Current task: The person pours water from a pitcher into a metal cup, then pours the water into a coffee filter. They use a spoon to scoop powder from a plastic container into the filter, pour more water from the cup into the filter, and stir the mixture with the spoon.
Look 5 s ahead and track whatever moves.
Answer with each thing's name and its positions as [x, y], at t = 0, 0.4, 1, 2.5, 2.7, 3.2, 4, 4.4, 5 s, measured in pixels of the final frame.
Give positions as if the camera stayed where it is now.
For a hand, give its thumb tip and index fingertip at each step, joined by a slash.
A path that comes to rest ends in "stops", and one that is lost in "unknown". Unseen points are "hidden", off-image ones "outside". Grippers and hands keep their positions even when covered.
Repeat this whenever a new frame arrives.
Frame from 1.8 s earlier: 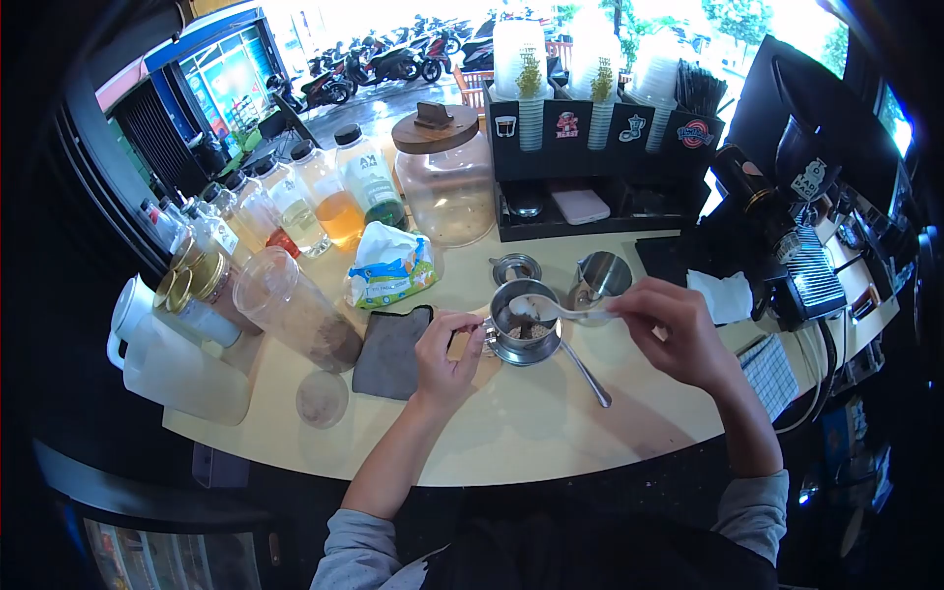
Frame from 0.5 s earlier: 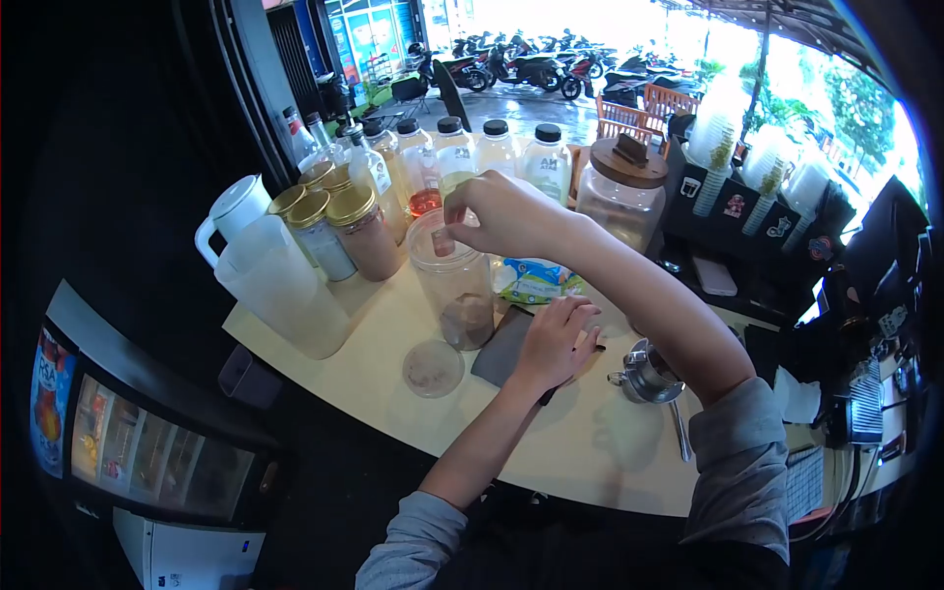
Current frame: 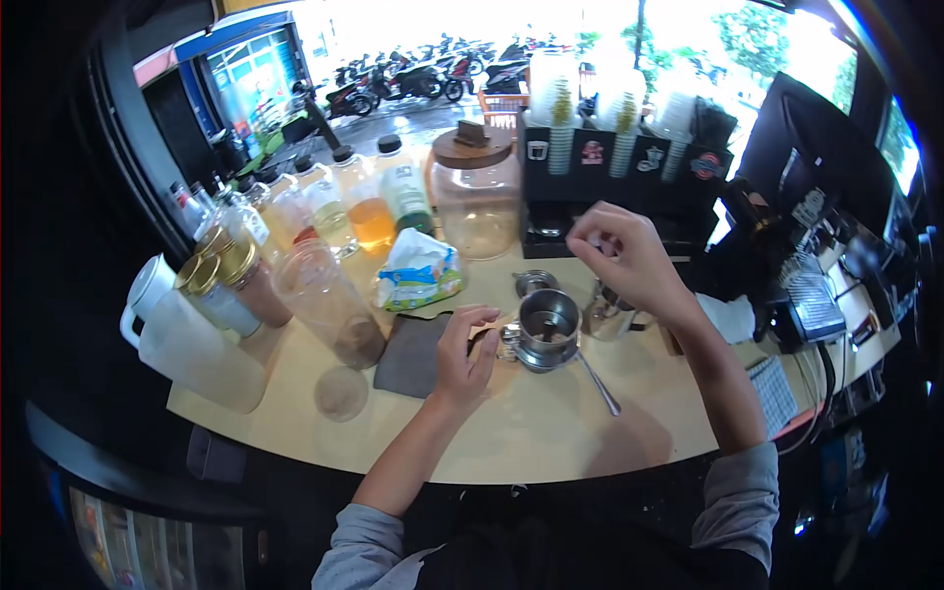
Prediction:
small steel pitcher: [608, 311] [614, 305] [619, 281] [589, 272] [586, 274] [588, 273] [589, 271] [615, 270] [618, 310]
right hand: [578, 244]/[581, 238] [648, 310]/[647, 316] [653, 263]/[655, 277] [595, 253]/[619, 250] [595, 254]/[617, 252] [595, 257]/[620, 253] [596, 255]/[622, 252] [630, 253]/[647, 260] [647, 296]/[652, 305]

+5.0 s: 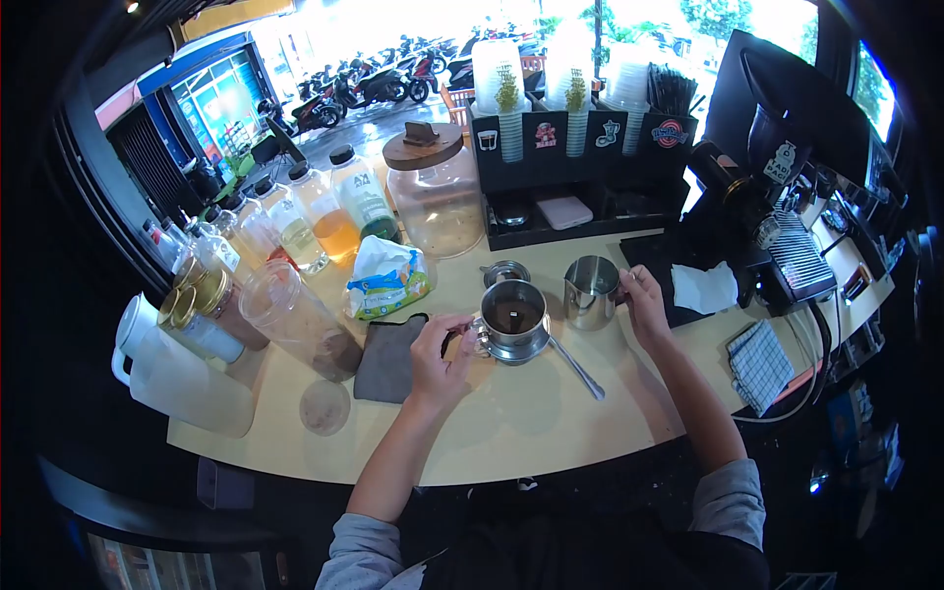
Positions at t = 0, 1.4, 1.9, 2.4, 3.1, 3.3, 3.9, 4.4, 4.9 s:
metal spoon: [577, 366] hidden [523, 302] [528, 281] [532, 312] [536, 313] [540, 303] [561, 315] [549, 306]
left hand: [471, 330]/[466, 320] [474, 324]/[477, 325] [479, 329]/[480, 327] [478, 327]/[479, 325] [478, 327]/[479, 326] [478, 328]/[477, 325] [475, 325]/[477, 324] [468, 303]/[483, 318] [465, 296]/[473, 316]
right hand: [619, 273]/[625, 283] [569, 298]/[560, 298] [563, 297]/[563, 298] [528, 289]/[527, 279] [543, 325]/[529, 310] [550, 325]/[535, 310] [551, 315]/[539, 305] [567, 325]/[554, 309] [572, 332]/[559, 316]

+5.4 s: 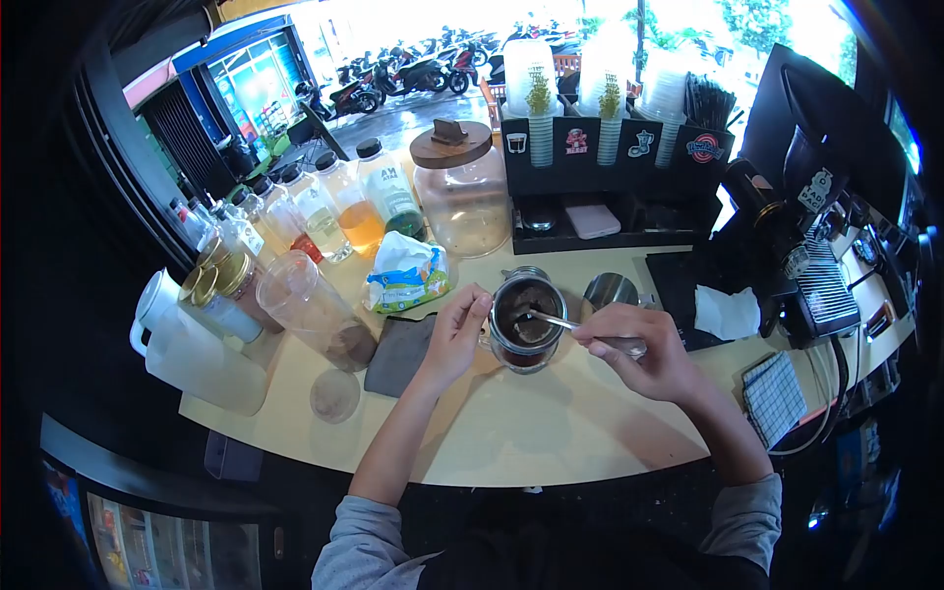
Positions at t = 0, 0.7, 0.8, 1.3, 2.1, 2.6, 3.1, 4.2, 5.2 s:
small steel pitcher: [609, 294] [609, 294] [609, 294] [609, 294] [604, 311] [587, 275] [556, 276] [551, 273] [566, 267]
metal spoon: [568, 324] [565, 327] [563, 328] [557, 329] [492, 264] [484, 258] stops
steel drip coffee filter: [527, 314] [523, 325] [527, 327] stops
left hand: [486, 297]/[489, 314] [480, 309]/[493, 323] [485, 311]/[497, 325] [527, 335]/[521, 315] [493, 253]/[491, 257] [483, 246]/[482, 250] [474, 240]/[473, 248] [474, 244]/[468, 250] [484, 248]/[468, 256]
right hand: [590, 350]/[579, 332] [584, 355]/[573, 338] [577, 355]/[570, 337] [553, 335]/[541, 316] [638, 311]/[638, 324] [616, 247]/[626, 260] [559, 251]/[588, 255] [550, 249]/[587, 247] [567, 247]/[596, 245]

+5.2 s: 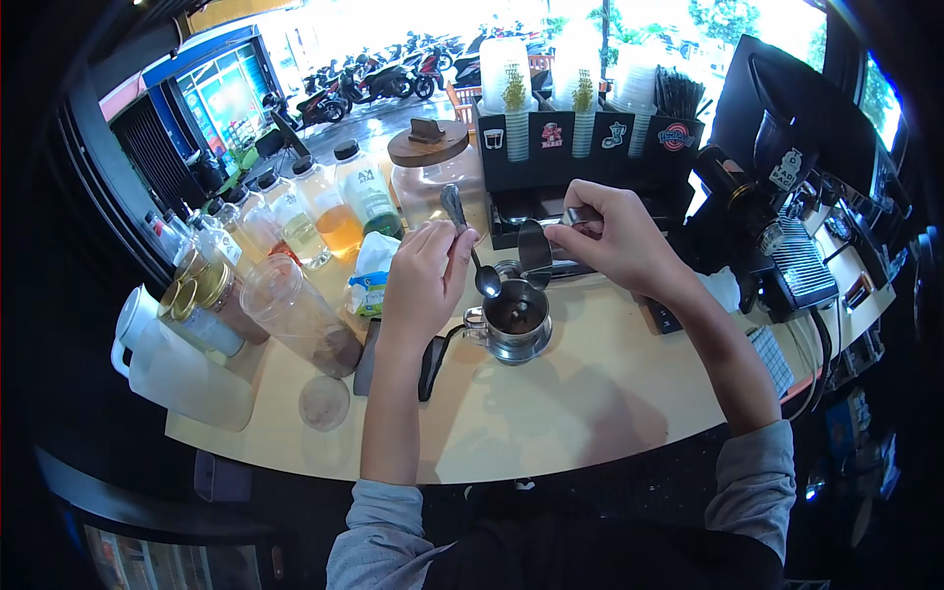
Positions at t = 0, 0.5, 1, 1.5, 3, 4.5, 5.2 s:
small steel pitcher: [555, 251] [535, 261] [550, 256] [568, 270] [568, 293] stops
metal spoon: [470, 246] [480, 259] [484, 255] [494, 265] [550, 296] [542, 291] [550, 295]
left hand: [473, 237]/[457, 246] [482, 242]/[467, 249] [483, 242]/[476, 242] [497, 250]/[483, 252] [486, 299]/[478, 290] [480, 309]/[482, 315] unknown
right hand: [554, 231]/[582, 229] [526, 246]/[566, 238] [542, 240]/[575, 232] [566, 256]/[603, 249] [558, 299]/[551, 296] [568, 305]/[559, 300] [571, 294]/[559, 292]

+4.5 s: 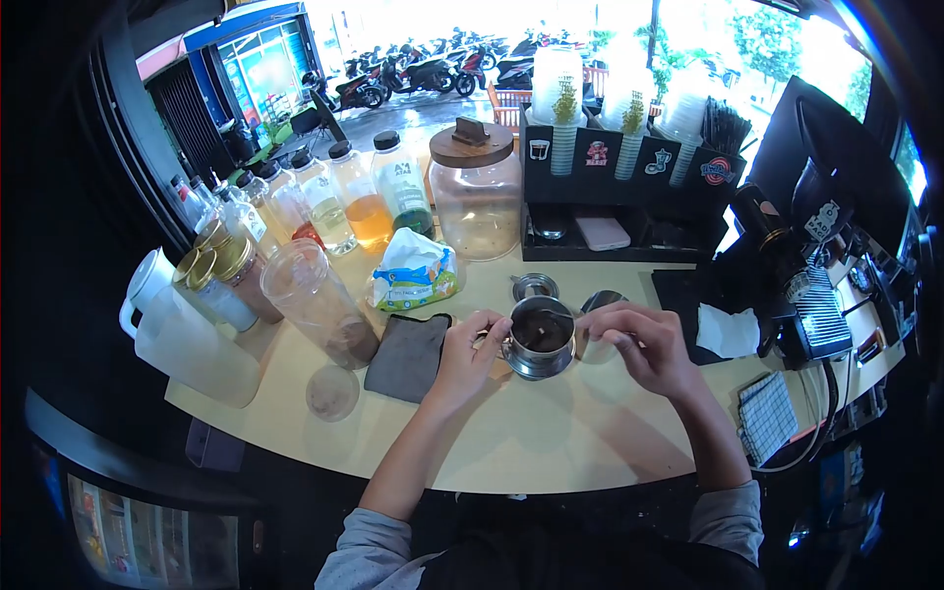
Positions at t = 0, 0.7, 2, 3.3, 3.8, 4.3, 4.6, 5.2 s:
metal spoon: [575, 317] [583, 322] [584, 337] [576, 340] [583, 337] [585, 335] [588, 332] [596, 325]
steel drip coffee filter: [541, 335] [541, 335] [541, 335] [533, 319] stops
right hand: [600, 334]/[591, 328] [604, 324]/[592, 320] [594, 362]/[597, 347] [618, 349]/[613, 337] [625, 322]/[607, 320] [632, 317]/[610, 323] [636, 309]/[614, 312] [646, 297]/[625, 308]

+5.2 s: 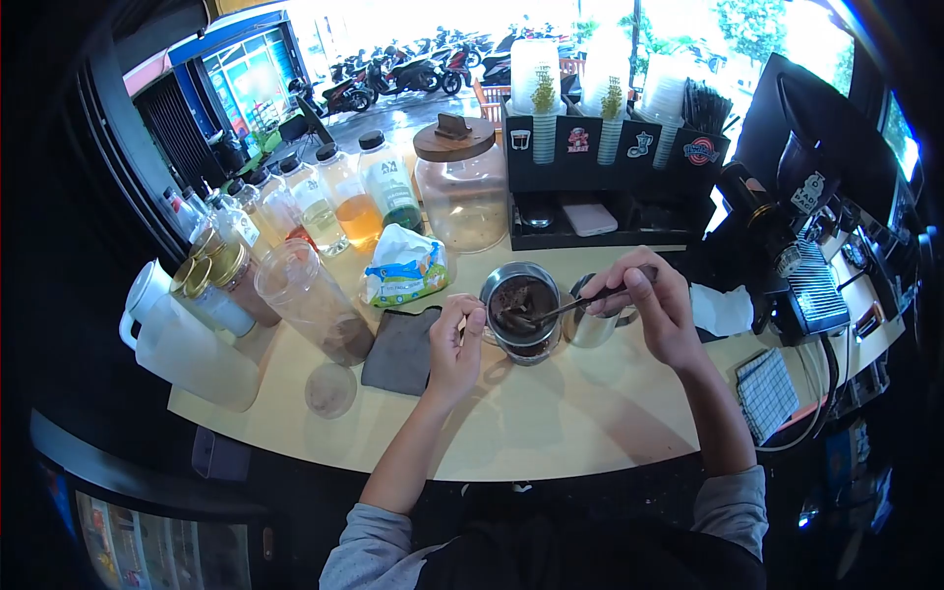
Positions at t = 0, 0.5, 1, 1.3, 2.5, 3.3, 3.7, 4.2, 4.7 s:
small steel pitcher: [592, 310] [592, 310] [592, 310] [592, 310] [575, 261] [545, 259] [554, 255] [548, 256] [574, 259]
metal spoon: [580, 302] [579, 289] [542, 311] [531, 275] [477, 250] [480, 251] [485, 252] stops
left hand: [481, 310]/[483, 318] [487, 306]/[497, 320] [513, 318]/[502, 298] [533, 294]/[521, 288] [474, 239]/[470, 237] [475, 238]/[471, 234] [481, 240]/[475, 237] [486, 243]/[480, 242] [489, 244]/[482, 243]
right hand: [627, 271]/[608, 284] [614, 273]/[602, 274] [546, 323]/[563, 305] [602, 299]/[607, 275] [586, 234]/[610, 236] [549, 235]/[570, 224] [561, 234]/[588, 227] [547, 233]/[578, 226] [579, 241]/[602, 230]

